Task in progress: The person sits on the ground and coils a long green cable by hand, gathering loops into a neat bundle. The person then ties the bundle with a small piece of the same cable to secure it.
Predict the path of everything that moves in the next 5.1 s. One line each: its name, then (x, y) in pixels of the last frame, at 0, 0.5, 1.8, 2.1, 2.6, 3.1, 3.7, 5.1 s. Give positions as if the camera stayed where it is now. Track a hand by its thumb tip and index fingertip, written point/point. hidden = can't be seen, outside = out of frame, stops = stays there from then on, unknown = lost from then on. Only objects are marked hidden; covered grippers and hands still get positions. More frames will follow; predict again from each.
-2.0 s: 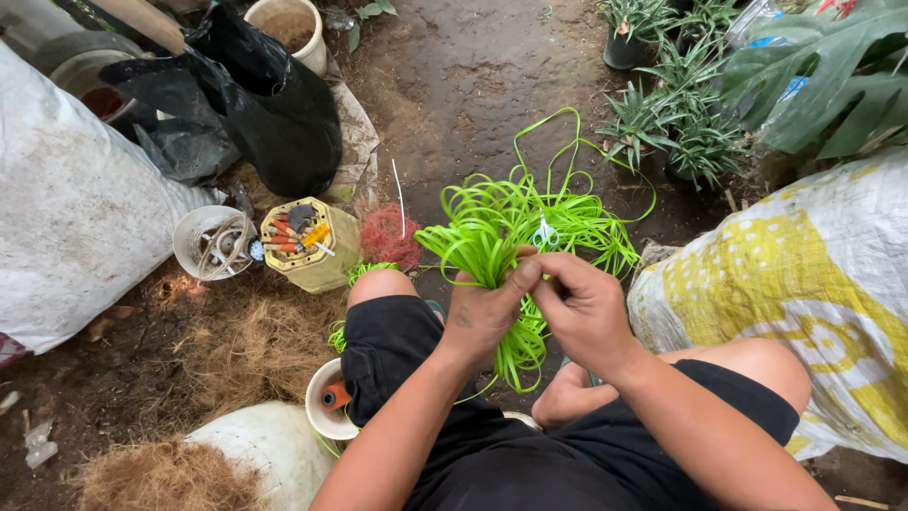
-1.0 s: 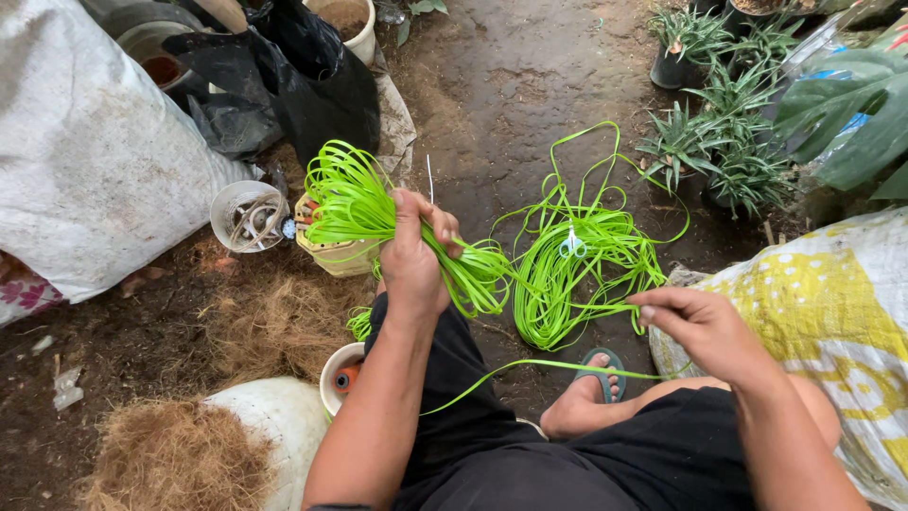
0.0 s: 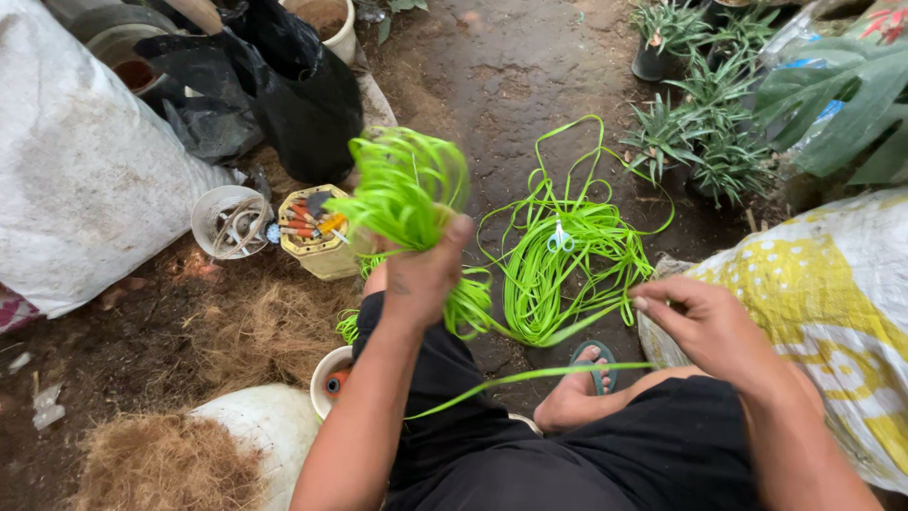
coiled green cable bundle: (418, 227) (512, 262) (494, 255) (416, 240) (434, 232) (520, 275) (496, 271) (329, 221)
left hand: (466, 219)/(460, 235) (548, 274)/(564, 263) (524, 250)/(546, 252) (443, 219)/(456, 253) (465, 220)/(488, 244) (560, 300)/(567, 267) (531, 276)/(537, 290) (346, 196)/(375, 225)
right hand: (640, 307)/(632, 299) (568, 274)/(561, 265) (529, 287)/(521, 265) (554, 325)/(539, 303) (638, 304)/(626, 291) (566, 276)/(562, 266) (656, 226)/(655, 214) (667, 307)/(651, 298)

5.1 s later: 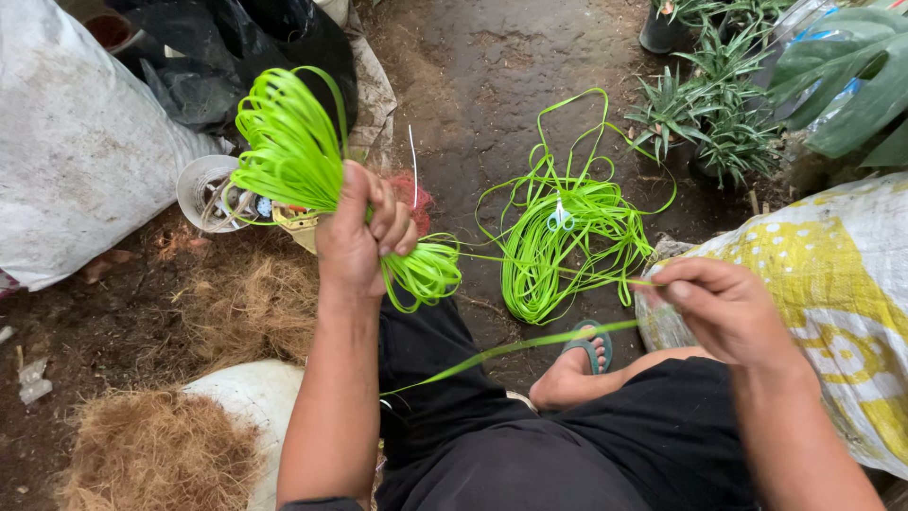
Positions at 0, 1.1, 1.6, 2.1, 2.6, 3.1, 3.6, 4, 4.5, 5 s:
coiled green cable bundle: (326, 192) (458, 221) (471, 224) (345, 192) (517, 239) (534, 251) (552, 267) (570, 296) (569, 295) (473, 226)
left hand: (345, 166)/(375, 198) (490, 216)/(506, 219) (506, 208)/(516, 232) (358, 171)/(391, 198) (563, 236)/(578, 236) (575, 260)/(578, 266) (589, 291)/(575, 301) (609, 323)/(584, 339) (613, 324)/(583, 340) (512, 227)/(507, 238)
right hand: (678, 291)/(662, 281) outside (533, 280)/(521, 261) (622, 328)/(604, 309) (608, 266)/(597, 256) (606, 227)/(601, 214) (593, 256)/(623, 163) (577, 258)/(557, 206) (592, 275)/(551, 222) (617, 268)/(603, 242)

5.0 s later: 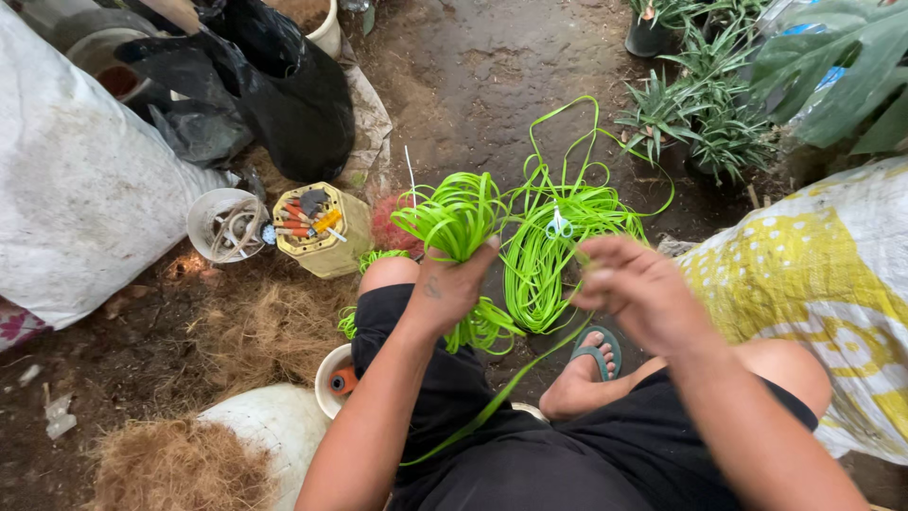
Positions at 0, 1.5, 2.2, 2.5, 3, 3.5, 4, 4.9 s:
coiled green cable bundle: (457, 244) (485, 270) (421, 243) (373, 226) (446, 232) (511, 262) (513, 267) (483, 259)
left hand: (494, 243)/(491, 254) (538, 275)/(520, 255) (453, 219)/(455, 264) (398, 199)/(409, 250) (479, 227)/(475, 253) (544, 277)/(546, 279) (544, 275)/(543, 290) (522, 249)/(517, 265)
right hand: (600, 276)/(585, 251) (540, 295)/(534, 277) (529, 348)/(517, 322) (567, 368)/(552, 349) (633, 310)/(619, 297) (550, 266)/(546, 261) (575, 246)/(576, 235) (525, 309)/(511, 294)

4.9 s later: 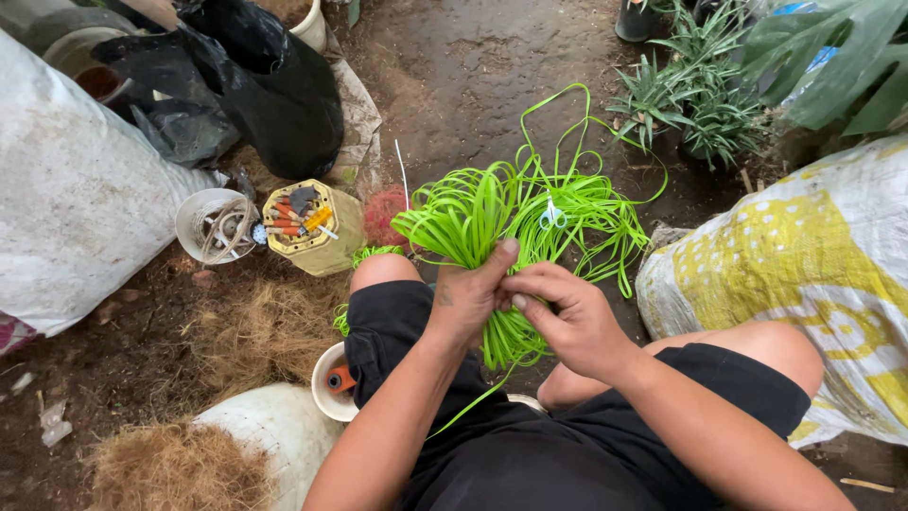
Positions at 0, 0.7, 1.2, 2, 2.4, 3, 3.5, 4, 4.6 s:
coiled green cable bundle: (471, 251) (309, 230) (486, 254) (479, 255) (459, 231) (424, 225) (342, 213) (492, 256) (477, 258)
left hand: (510, 241)/(506, 256) (312, 196)/(344, 243) (526, 248)/(540, 250) (509, 258)/(511, 258) (499, 223)/(502, 234) (452, 206)/(459, 251) (363, 189)/(377, 227) (530, 258)/(539, 255) (511, 256)/(499, 286)
right hand: (515, 301)/(499, 286) (593, 330)/(581, 321) (553, 262)/(542, 248) (591, 247)/(583, 227) (567, 224)/(567, 208) (518, 305)/(504, 289) (624, 300)/(613, 291) (539, 254)/(534, 246) (626, 209)/(625, 191)

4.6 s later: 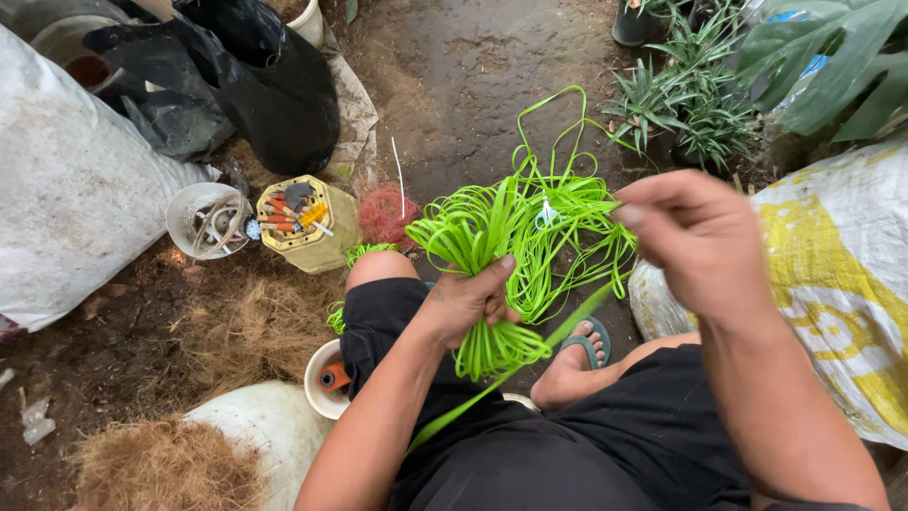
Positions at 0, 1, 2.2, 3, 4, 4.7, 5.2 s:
coiled green cable bundle: (478, 260) (470, 252) (498, 267) (470, 256) (384, 226) (490, 274) (496, 279)
left hand: (511, 258)/(498, 288) (501, 238)/(500, 257) (536, 277)/(537, 273) (496, 252)/(520, 247) (415, 204)/(422, 236) (530, 298)/(529, 291) (531, 311)/(527, 305)
right hand: (627, 213)/(626, 196) (514, 296)/(517, 289) (532, 263)/(527, 255) (540, 274)/(532, 260) (533, 388)/(509, 356) (518, 275)/(508, 261) (541, 289)/(527, 266)

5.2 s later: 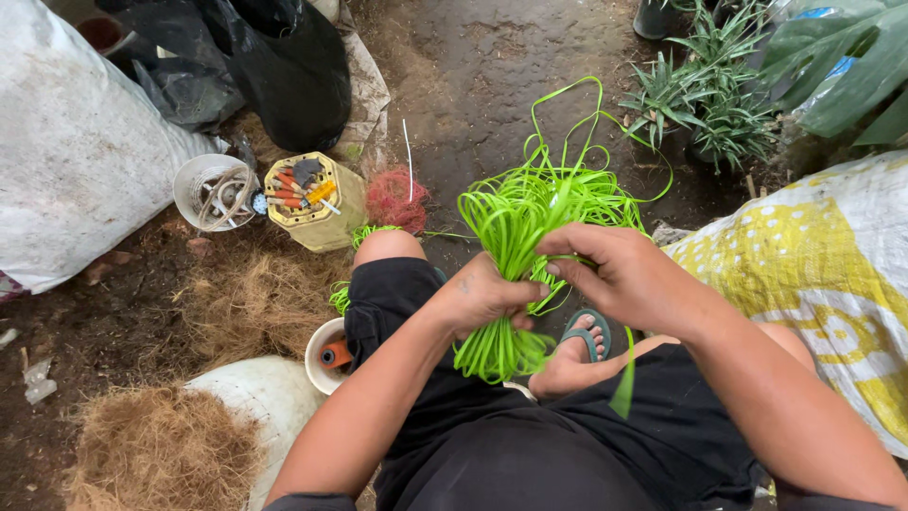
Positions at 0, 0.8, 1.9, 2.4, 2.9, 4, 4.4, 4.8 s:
coiled green cable bundle: (511, 260) (523, 304) (516, 246) (483, 196) (543, 255) (476, 200) (557, 298) (492, 228)
left hand: (544, 294)/(540, 288) (533, 333)/(512, 324) (518, 276)/(521, 278) (478, 225)/(467, 232) (522, 274)/(504, 271) (471, 232)/(461, 229) (517, 299)/(513, 293) (485, 262)/(468, 251)
right hand: (557, 272)/(545, 247) (549, 294)/(551, 289) (555, 278)/(587, 186) (626, 294)/(623, 281) (662, 249)/(644, 234) (537, 371)/(529, 340) (565, 184)/(565, 175) (524, 293)/(528, 295)

